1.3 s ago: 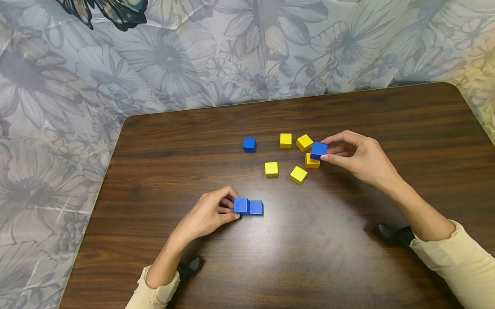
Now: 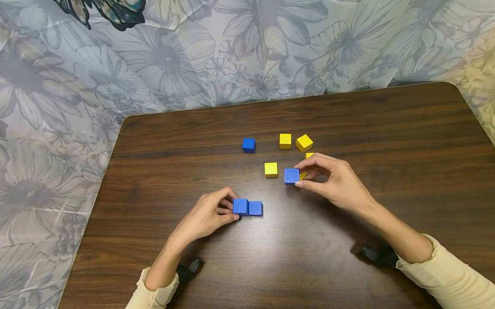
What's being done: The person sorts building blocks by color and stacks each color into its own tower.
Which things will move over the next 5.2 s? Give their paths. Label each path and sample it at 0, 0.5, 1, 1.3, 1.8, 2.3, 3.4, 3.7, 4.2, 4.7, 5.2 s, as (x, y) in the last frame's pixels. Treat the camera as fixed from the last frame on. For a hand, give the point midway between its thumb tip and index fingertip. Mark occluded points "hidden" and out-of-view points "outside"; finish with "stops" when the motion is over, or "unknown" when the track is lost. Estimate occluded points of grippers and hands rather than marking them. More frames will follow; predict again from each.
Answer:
blue cube block: (292, 176) (280, 185) (270, 193) (264, 198) (257, 204) (254, 205) stops
right hand: (304, 178) (292, 189) (281, 198) (276, 201) (269, 207) (266, 208) (264, 207) (266, 194) (267, 174) (260, 154) (260, 145)

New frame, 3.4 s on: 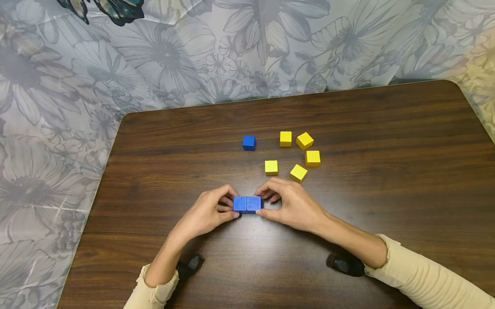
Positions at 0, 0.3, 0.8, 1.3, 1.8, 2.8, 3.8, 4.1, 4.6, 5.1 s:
blue cube block: (249, 143) (249, 143) (249, 143) (249, 143) (249, 143) (248, 143) (248, 144) (246, 146) (246, 154) (247, 164)
right hand: (264, 205) (267, 192) (267, 172) (260, 152) (260, 143) (255, 141) (255, 145) (253, 147) (254, 155) (256, 165)

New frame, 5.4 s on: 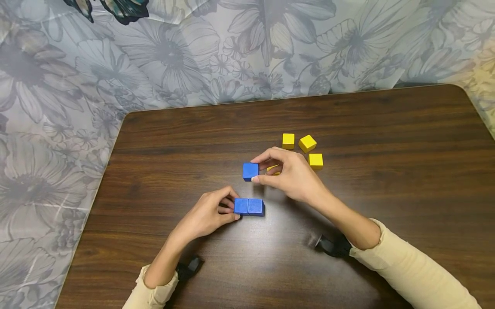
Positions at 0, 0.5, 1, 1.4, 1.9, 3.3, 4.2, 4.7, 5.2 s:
blue cube block: (251, 172) (250, 186) (248, 197) (247, 201) stops
left hand: (246, 211) (246, 211) (246, 211) (245, 211) (246, 211) (259, 206) (306, 192) (322, 185) (317, 179)
right hand: (260, 173) (260, 188) (257, 200) (256, 205) (255, 207) (299, 176) (328, 169) (336, 166) (328, 169)

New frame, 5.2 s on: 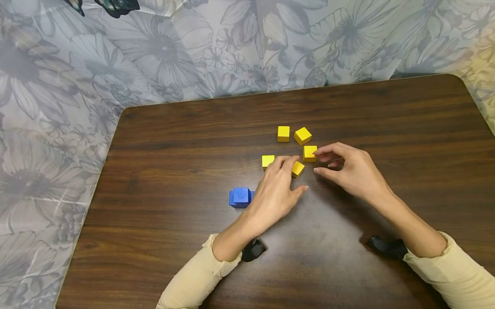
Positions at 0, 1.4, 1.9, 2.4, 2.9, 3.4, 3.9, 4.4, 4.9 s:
yellow cube block: (298, 169) (305, 171) (309, 168) (314, 169) (311, 181) (307, 191) (302, 196) (301, 199) (300, 200)
left hand: (310, 172) (311, 171) (315, 168) (318, 170) (317, 182) (311, 193) (307, 197) (305, 200) (305, 202)
right hand: (322, 162) (317, 170) (321, 168) (325, 171) (324, 184) (320, 196) (315, 201) stops

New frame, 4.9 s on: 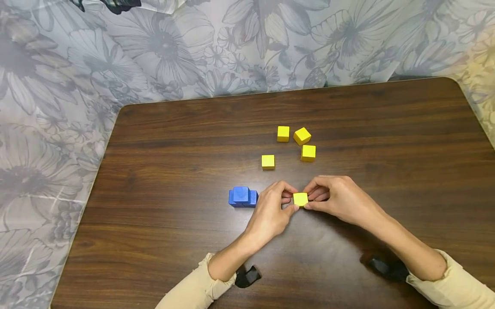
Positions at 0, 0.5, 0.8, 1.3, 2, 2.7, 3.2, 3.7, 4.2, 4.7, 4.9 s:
yellow cube block: (309, 153) (309, 153) (309, 153) (309, 153) (308, 153) (308, 153) (314, 158) (318, 165) (319, 181) (320, 193) (320, 196)
right hand: (312, 201) (316, 182) (318, 171) (323, 155) (318, 152) (319, 152) (323, 157) (328, 164) (329, 181) (329, 195) (329, 198)

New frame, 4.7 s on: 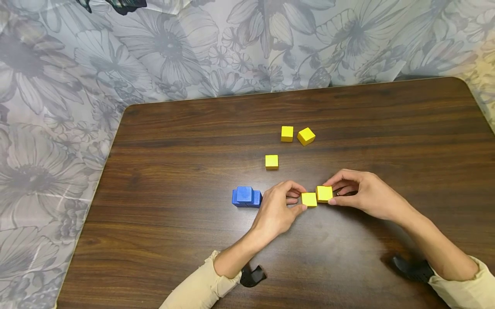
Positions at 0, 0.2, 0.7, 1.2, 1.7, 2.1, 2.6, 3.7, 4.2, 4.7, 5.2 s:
right hand: (334, 196) (333, 199) (333, 200) (333, 201) (330, 201) (329, 188) (330, 166) (316, 133) (316, 135) (317, 138) (322, 143)

